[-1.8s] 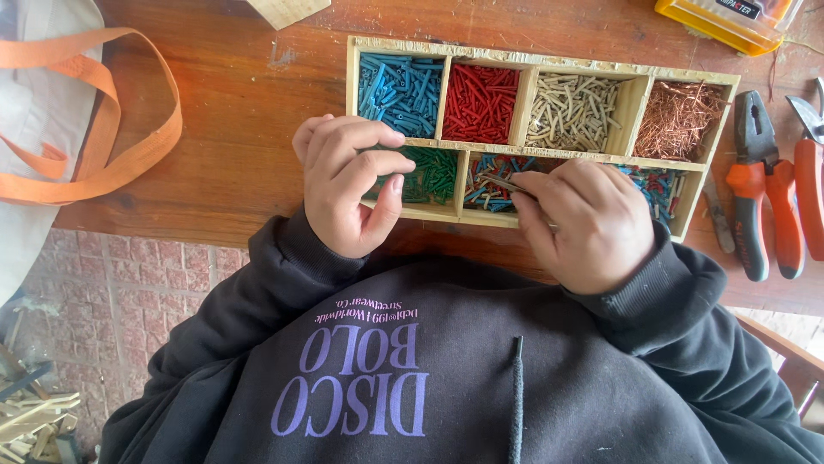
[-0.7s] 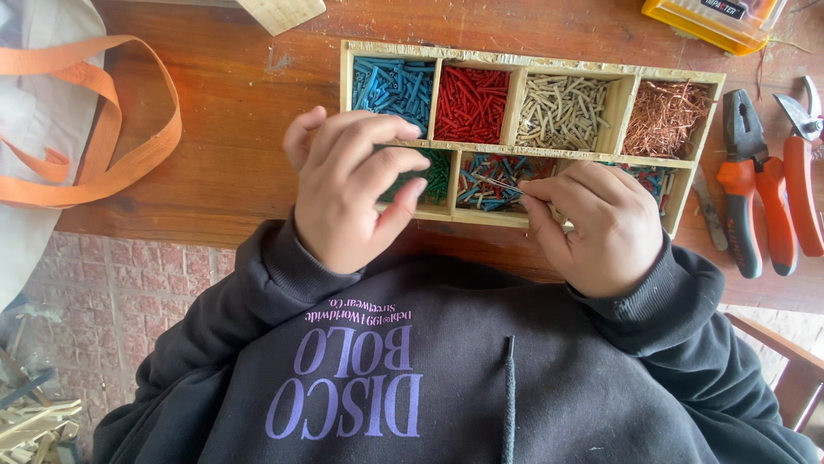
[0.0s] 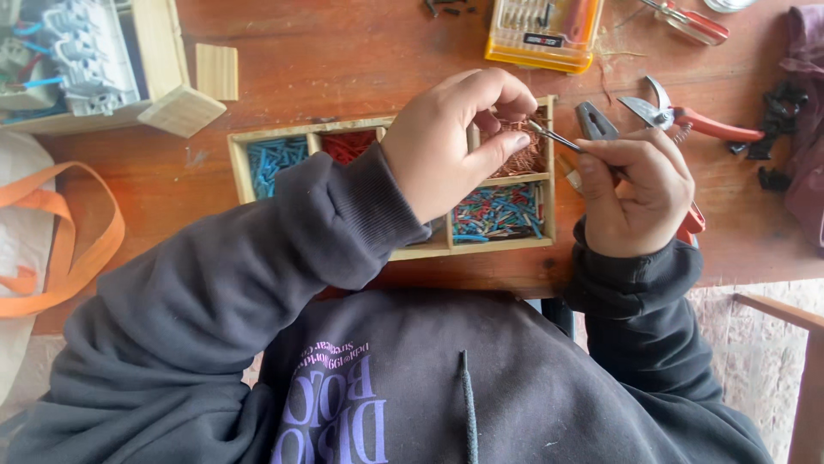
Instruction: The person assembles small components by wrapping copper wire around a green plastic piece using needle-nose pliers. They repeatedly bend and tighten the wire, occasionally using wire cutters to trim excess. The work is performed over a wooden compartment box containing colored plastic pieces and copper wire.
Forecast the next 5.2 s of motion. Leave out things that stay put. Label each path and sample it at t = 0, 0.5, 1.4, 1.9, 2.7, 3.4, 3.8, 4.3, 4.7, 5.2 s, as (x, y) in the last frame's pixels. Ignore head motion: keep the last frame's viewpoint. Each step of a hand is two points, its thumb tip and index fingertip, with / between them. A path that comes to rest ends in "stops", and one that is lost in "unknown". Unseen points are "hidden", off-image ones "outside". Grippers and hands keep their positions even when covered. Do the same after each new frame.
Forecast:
metal tweezers: (569, 144) (597, 126) (546, 146) (542, 139) (526, 146) (522, 144) (533, 142) (533, 135) (535, 138) (540, 142)
short white insulated wire piece: (534, 126) (520, 119) (530, 132) (520, 132) (507, 144) (511, 145) (519, 144) (524, 139) (527, 142) (531, 146)
left hand: (524, 136)/(526, 118) (510, 115)/(504, 118) (529, 124)/(509, 127) (527, 138)/(516, 131) (503, 147)/(493, 145) (500, 149)/(495, 146) (513, 144)/(505, 147) (522, 145)/(508, 148) (524, 146)/(509, 154) (526, 153)/(514, 156)
right hand: (584, 148)/(584, 148) (601, 148)/(607, 119) (556, 155)/(548, 143) (556, 151)/(545, 144) (542, 155)/(532, 143) (541, 156)/(531, 141) (549, 155)/(539, 138) (544, 146)/(536, 146) (543, 152)/(536, 156) (543, 153)/(541, 180)

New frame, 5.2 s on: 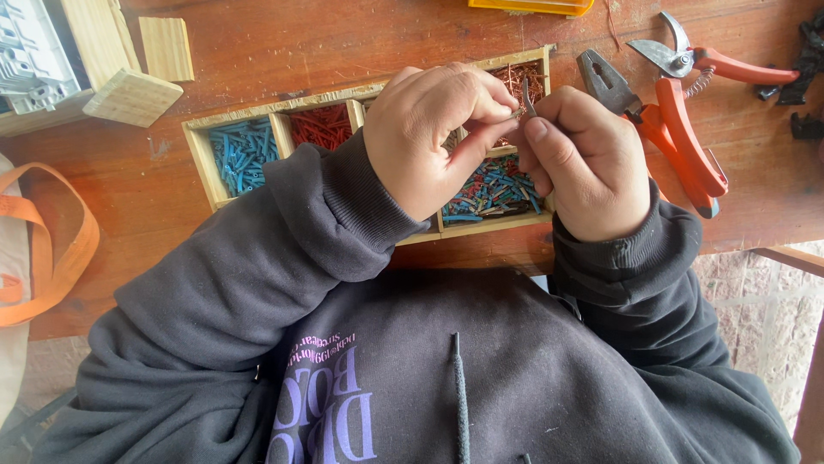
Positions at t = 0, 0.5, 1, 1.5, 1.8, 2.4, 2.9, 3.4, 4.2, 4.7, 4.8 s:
metal tweezers: (529, 106) (524, 105) (514, 97) (509, 96) (509, 94) (509, 94) (509, 93) (508, 94) (510, 96) (531, 107) (538, 110)
short white insulated wire piece: (518, 112) (516, 115) (509, 111) hidden hidden hidden hidden (495, 124) (494, 120) (491, 107) (493, 106)
left hand: (512, 121)/(497, 126) (512, 121)/(495, 130) (504, 114)/(484, 118) (498, 114)/(482, 113) (494, 114)/(479, 115) (488, 120)/(475, 126) (482, 123)/(472, 127) (477, 129)/(463, 137) (474, 122)/(471, 127) (474, 113)/(483, 110) (480, 112)/(484, 109)
right hand: (532, 119)/(532, 150) (532, 122)/(530, 148) (526, 110)/(543, 138) (520, 114)/(543, 144) (520, 113)/(542, 143) (518, 111)/(542, 143) (518, 109)/(542, 141) (519, 110)/(541, 142) (520, 112)/(536, 134) (536, 116)/(530, 96) (540, 116)/(536, 98)

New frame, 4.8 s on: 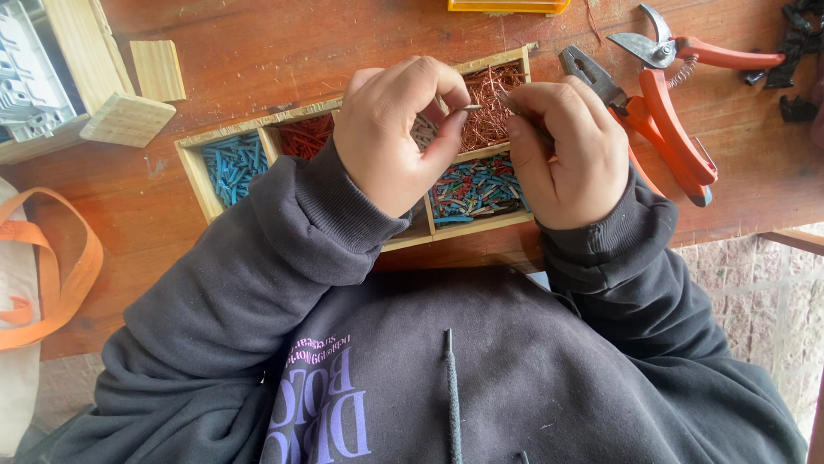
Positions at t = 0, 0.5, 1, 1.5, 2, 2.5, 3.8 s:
short white insulated wire piece: (470, 107) (469, 98) (471, 102) (473, 104) (475, 106) (480, 111) (497, 108)
left hand: (459, 114)/(461, 111) (455, 106)/(460, 105) (456, 109)/(461, 105) (457, 112)/(464, 105) (457, 114)/(466, 105) (480, 116)/(476, 110) (495, 108)/(488, 106)
right hand: (518, 115)/(513, 97) (507, 104)/(504, 81) (506, 97)/(511, 96) (500, 105)/(508, 100) (506, 106)/(514, 102) (494, 111)/(497, 105) (525, 118)/(512, 103)

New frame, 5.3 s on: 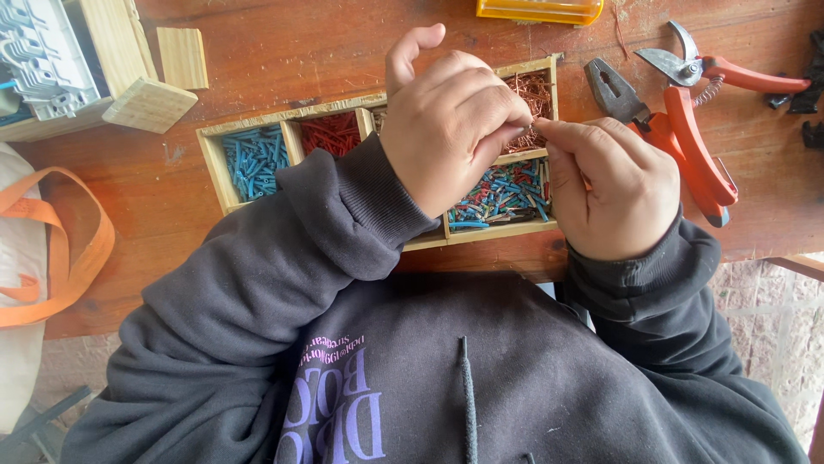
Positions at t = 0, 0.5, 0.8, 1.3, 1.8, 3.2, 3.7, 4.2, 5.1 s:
metal tweezers: hidden hidden hidden (535, 131) (559, 147) (545, 158) (555, 160) (551, 161) (543, 152)
short white insulated wire piece: hidden hidden hidden hidden (535, 144) (536, 155) (542, 160) (539, 157) (538, 152)
left hand: (526, 111)/(521, 122) (528, 109)/(519, 124) (533, 115)/(522, 126) (526, 108)/(524, 116) (531, 134)/(530, 134) (537, 139)/(534, 148) (543, 144)/(540, 150) (541, 141)/(539, 147) (530, 123)/(527, 150)
right hand: (557, 136)/(541, 124) (555, 136)/(536, 124) (551, 136)/(538, 126) (549, 133)/(536, 125) (577, 143)/(569, 141) (563, 157)/(551, 150) (570, 155)/(559, 151) (567, 155)/(556, 153) (560, 155)/(560, 159)

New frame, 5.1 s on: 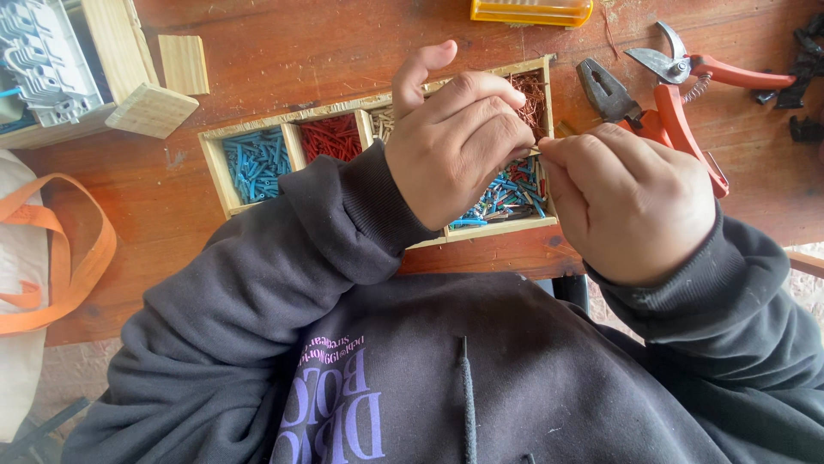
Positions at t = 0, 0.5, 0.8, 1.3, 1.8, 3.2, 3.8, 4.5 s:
metal tweezers: (537, 150) (582, 133) (569, 142) (549, 155) (545, 155) (547, 135) (549, 142) (551, 151)
short white insulated wire piece: (532, 148) (534, 151) (535, 152) (537, 154) (536, 156) (533, 130) (536, 139) (539, 149)
left hand: (524, 119)/(521, 147) (526, 130)/(542, 113) (535, 145)/(534, 129) (536, 153)/(521, 134) (530, 150)/(490, 158) (532, 136)/(542, 121) (531, 164)/(539, 160) (527, 139)/(539, 145)
right hand: (554, 151)/(554, 156) (605, 139)/(584, 135) (607, 152)/(573, 138) (588, 165)/(568, 156) (575, 172)/(560, 158) (567, 144)/(563, 135) (584, 161)/(573, 177) (599, 153)/(585, 168)

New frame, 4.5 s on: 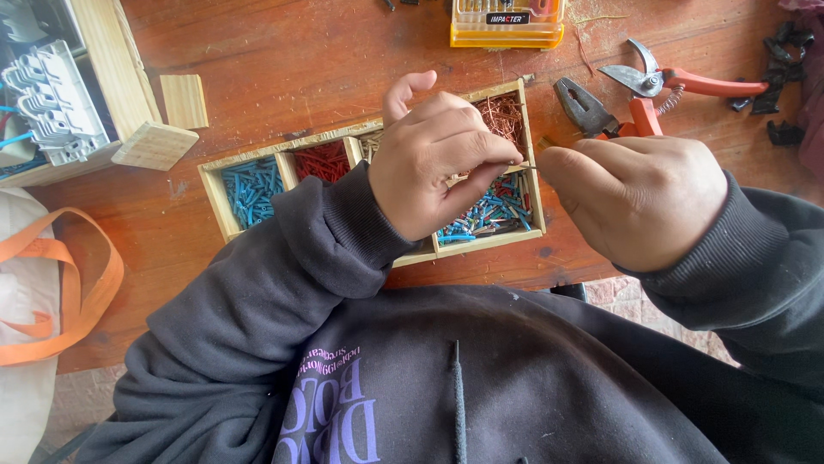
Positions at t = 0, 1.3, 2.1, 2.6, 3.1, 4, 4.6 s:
metal tweezers: (533, 166) hidden hidden (526, 151) (517, 152) hidden hidden
left hand: (506, 157)/(518, 162) (504, 148)/(515, 153) (494, 147)/(512, 150) (512, 144)/(517, 148) (497, 140)/(501, 149) (490, 138)/(497, 152) (519, 142)/(514, 141)
right hand: (578, 166)/(565, 181) (562, 158)/(544, 162) (533, 164)/(530, 160) (537, 159)/(541, 164) (569, 145)/(541, 147) (547, 173)/(529, 153) (568, 165)/(557, 168)

